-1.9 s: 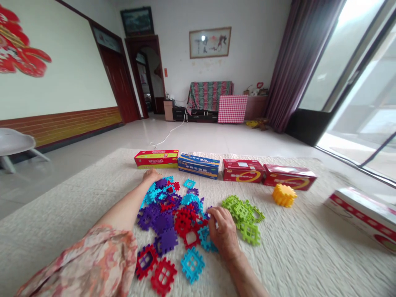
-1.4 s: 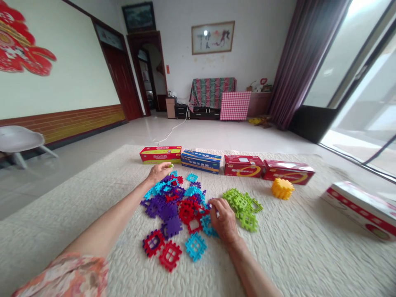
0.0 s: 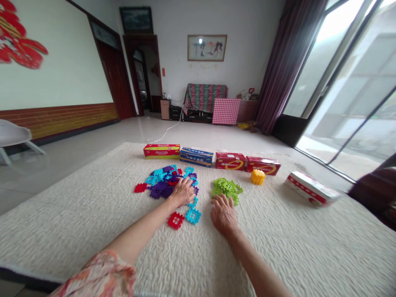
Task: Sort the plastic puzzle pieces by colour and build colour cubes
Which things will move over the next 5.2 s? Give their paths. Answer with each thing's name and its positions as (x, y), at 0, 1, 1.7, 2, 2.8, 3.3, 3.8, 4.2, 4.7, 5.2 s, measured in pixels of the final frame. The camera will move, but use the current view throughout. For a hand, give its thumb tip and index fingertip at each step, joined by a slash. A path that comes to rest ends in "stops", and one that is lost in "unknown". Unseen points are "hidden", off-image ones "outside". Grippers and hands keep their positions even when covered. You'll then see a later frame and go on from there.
pile of red, blue and purple puzzle pieces: (173, 185) (172, 184) (164, 187) stops
pile of green puzzle pieces: (226, 190) (226, 190) (227, 190) (232, 191) (243, 185) stops
left hand: (195, 194)/(193, 193) (188, 217)/(191, 206) (219, 182)/(219, 177) (231, 182)/(230, 180) (235, 174)/(237, 176) (236, 175)/(238, 178) (237, 175)/(238, 179) (236, 175)/(238, 179) (233, 172)/(235, 172) (233, 173)/(235, 173)
right hand: (214, 208)/(211, 203) (215, 208)/(212, 204) (237, 194)/(236, 187) (243, 192)/(242, 186) (247, 195)/(246, 186) (265, 187)/(261, 184) (265, 196)/(262, 190) (270, 198)/(262, 191) (244, 193)/(240, 184) (242, 192)/(240, 186)

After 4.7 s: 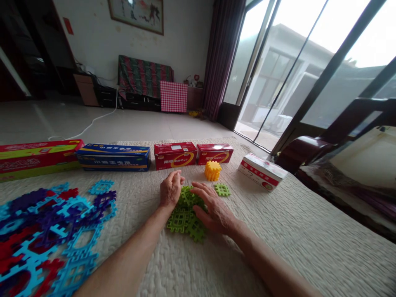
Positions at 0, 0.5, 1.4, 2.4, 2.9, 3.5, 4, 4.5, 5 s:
green open-frame puzzle piece: hidden (197, 199) (222, 188) (223, 189) (223, 189) (223, 189) (223, 189) hidden hidden
green open-frame puzzle piece: hidden hidden hidden hidden hidden (194, 197) (189, 194) (224, 186) (224, 187)
right hand: (197, 208)/(189, 193) (194, 205)/(190, 195) (219, 194)/(221, 182) (216, 202)/(207, 193) (209, 197)/(205, 198) (202, 202)/(193, 196) (201, 196)/(193, 193) (231, 181)/(224, 178) (220, 190)/(224, 178)

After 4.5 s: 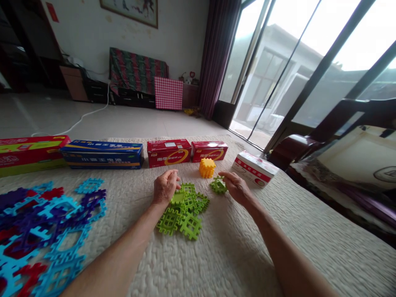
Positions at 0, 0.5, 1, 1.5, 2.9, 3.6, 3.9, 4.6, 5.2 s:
green cut-out puzzle piece: hidden hidden hidden hidden (192, 193) (191, 191) (187, 191) (216, 181) (214, 182)
right hand: (225, 178)/(218, 175) (214, 186)/(218, 175) (215, 189)/(216, 175) (214, 191)/(216, 175) (193, 190)/(189, 188) (200, 196)/(192, 188) (194, 198)/(188, 193) (222, 186)/(211, 175) (211, 187)/(202, 178)

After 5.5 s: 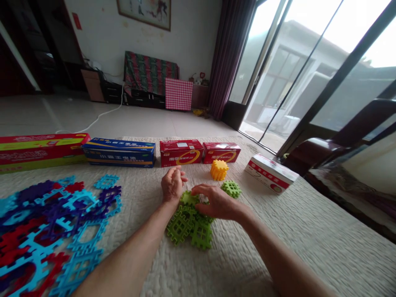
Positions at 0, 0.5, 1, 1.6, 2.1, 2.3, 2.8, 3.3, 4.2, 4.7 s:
solid green puzzle piece: (189, 198) (200, 189) (196, 193) (230, 182) (231, 182) (232, 185) (232, 185) (232, 185) (232, 185) hidden
green window-grid puzzle piece: hidden hidden hidden hidden hidden hidden (195, 206) (194, 191) (196, 194) (224, 180)
right hand: (198, 206)/(190, 197) (207, 185)/(202, 184) (204, 200)/(192, 189) (235, 189)/(223, 178) (231, 190)/(221, 177) (214, 199)/(203, 191) (204, 213)/(191, 207) (205, 190)/(205, 198) (201, 200)/(193, 188) (226, 186)/(216, 174)

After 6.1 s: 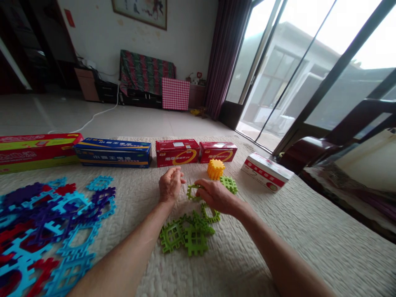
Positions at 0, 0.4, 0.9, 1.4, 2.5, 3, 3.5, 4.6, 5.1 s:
green square-frame puzzle piece: (194, 192) (195, 192) (213, 185) (228, 182) (225, 183) (231, 185) (231, 185) hidden hidden
green round-hole puzzle piece: (211, 214) (211, 214) (211, 214) (211, 214) (211, 214) (215, 219) (218, 219) (233, 185) (232, 185)
right hand: (199, 191)/(194, 193) (199, 199)/(192, 185) (215, 193)/(205, 179) (235, 187)/(222, 176) (226, 195)/(213, 180) (217, 226)/(208, 211) (219, 225)/(209, 207) (228, 190)/(230, 174) (229, 191)/(228, 175)

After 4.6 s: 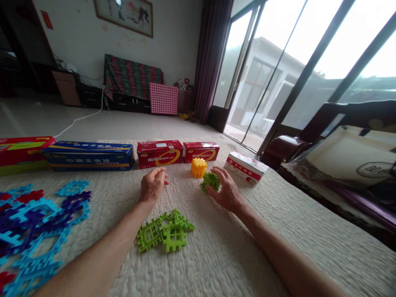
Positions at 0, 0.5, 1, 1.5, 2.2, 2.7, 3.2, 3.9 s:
green round-hole puzzle piece: (211, 180) (211, 180) (209, 179) (209, 179) (209, 180) (201, 219) (201, 212) (211, 180)
right hand: (209, 186)/(210, 171) (210, 187)/(209, 171) (201, 201)/(193, 190) (190, 227)/(180, 213) (212, 181)/(208, 175) (203, 210)/(193, 204) (208, 222)/(193, 205) (216, 183)/(212, 168)

